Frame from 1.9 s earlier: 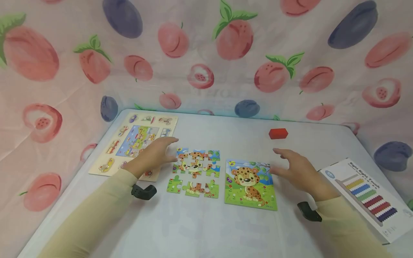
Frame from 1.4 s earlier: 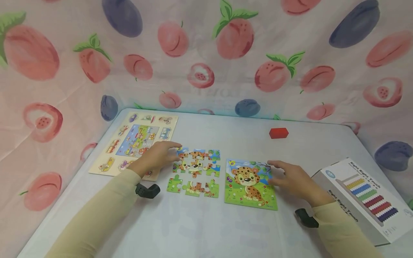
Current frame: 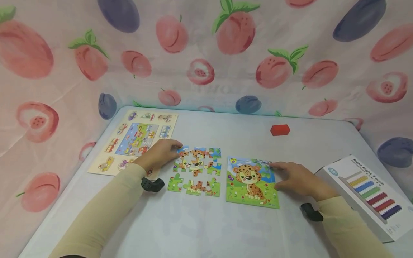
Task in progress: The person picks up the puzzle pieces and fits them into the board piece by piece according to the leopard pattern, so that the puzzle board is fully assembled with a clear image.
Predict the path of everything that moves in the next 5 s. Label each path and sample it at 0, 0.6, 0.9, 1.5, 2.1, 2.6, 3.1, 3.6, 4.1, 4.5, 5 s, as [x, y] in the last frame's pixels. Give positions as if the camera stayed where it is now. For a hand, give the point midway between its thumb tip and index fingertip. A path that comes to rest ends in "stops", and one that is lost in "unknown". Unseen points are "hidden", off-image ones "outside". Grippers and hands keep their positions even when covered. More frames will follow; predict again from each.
jigsaw corner piece with sun: [184, 152] [184, 152] [184, 152] [184, 152] [184, 152] [184, 152] [184, 152] [184, 152] [183, 151] [184, 150] [203, 157]
left hand: [183, 151] [183, 150] [183, 150] [183, 151] [183, 150] [183, 150] [183, 150] [183, 150] [182, 151] [184, 149] [204, 157]

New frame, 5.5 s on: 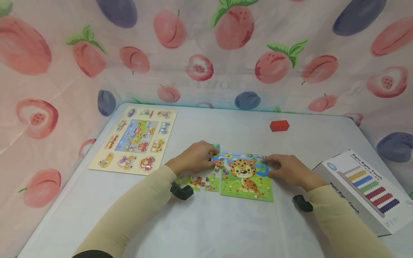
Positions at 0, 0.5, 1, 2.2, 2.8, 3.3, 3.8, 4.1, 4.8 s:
jigsaw corner piece with sun: [219, 159] [227, 161] [230, 161] stops
left hand: [219, 159] [228, 160] [232, 160] stops

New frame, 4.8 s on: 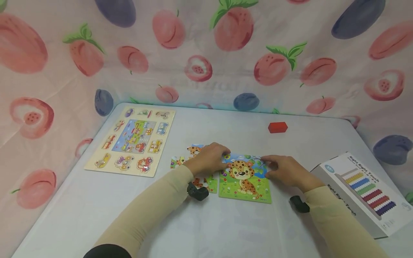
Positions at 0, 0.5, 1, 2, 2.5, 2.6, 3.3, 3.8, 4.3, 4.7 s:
jigsaw piece with leopard forehead: [196, 149] [196, 149] [196, 149] [198, 150] [199, 149] [199, 149] [199, 148] [206, 148] [216, 152] [223, 154]
left hand: [231, 159] [221, 153] [202, 147] [196, 147] [197, 148] [197, 148] [197, 147] [203, 147] [215, 150] [222, 153]

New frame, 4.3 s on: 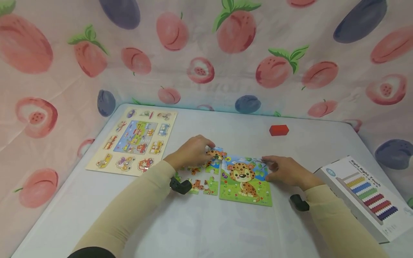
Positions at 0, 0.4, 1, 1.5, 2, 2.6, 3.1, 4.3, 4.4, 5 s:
jigsaw piece with leopard forehead: [217, 154] [224, 156] [234, 162] [240, 163] [243, 165] stops
left hand: [216, 152] [223, 155] [231, 159] [238, 161] [242, 162] [242, 164] [243, 165] [243, 165] [243, 164] [235, 156]

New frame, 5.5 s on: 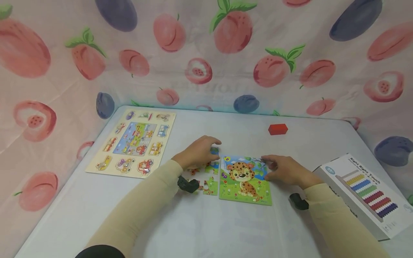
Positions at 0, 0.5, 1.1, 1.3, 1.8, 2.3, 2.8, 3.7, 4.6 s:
blue-green jigsaw corner piece: [214, 151] [214, 151] [214, 152] [213, 152] [214, 151] [219, 150] [233, 155] [250, 163] [258, 165]
left hand: [222, 150] [216, 151] [217, 152] [216, 152] [217, 152] [222, 151] [235, 155] [252, 163] [259, 165]

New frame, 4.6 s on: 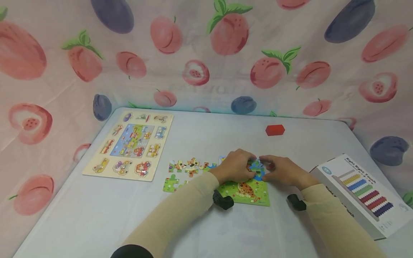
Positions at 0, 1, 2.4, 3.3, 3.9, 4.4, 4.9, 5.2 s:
left hand: [257, 166] [258, 167] [254, 166] [248, 164] [227, 160] [215, 159] [201, 157] [194, 157]

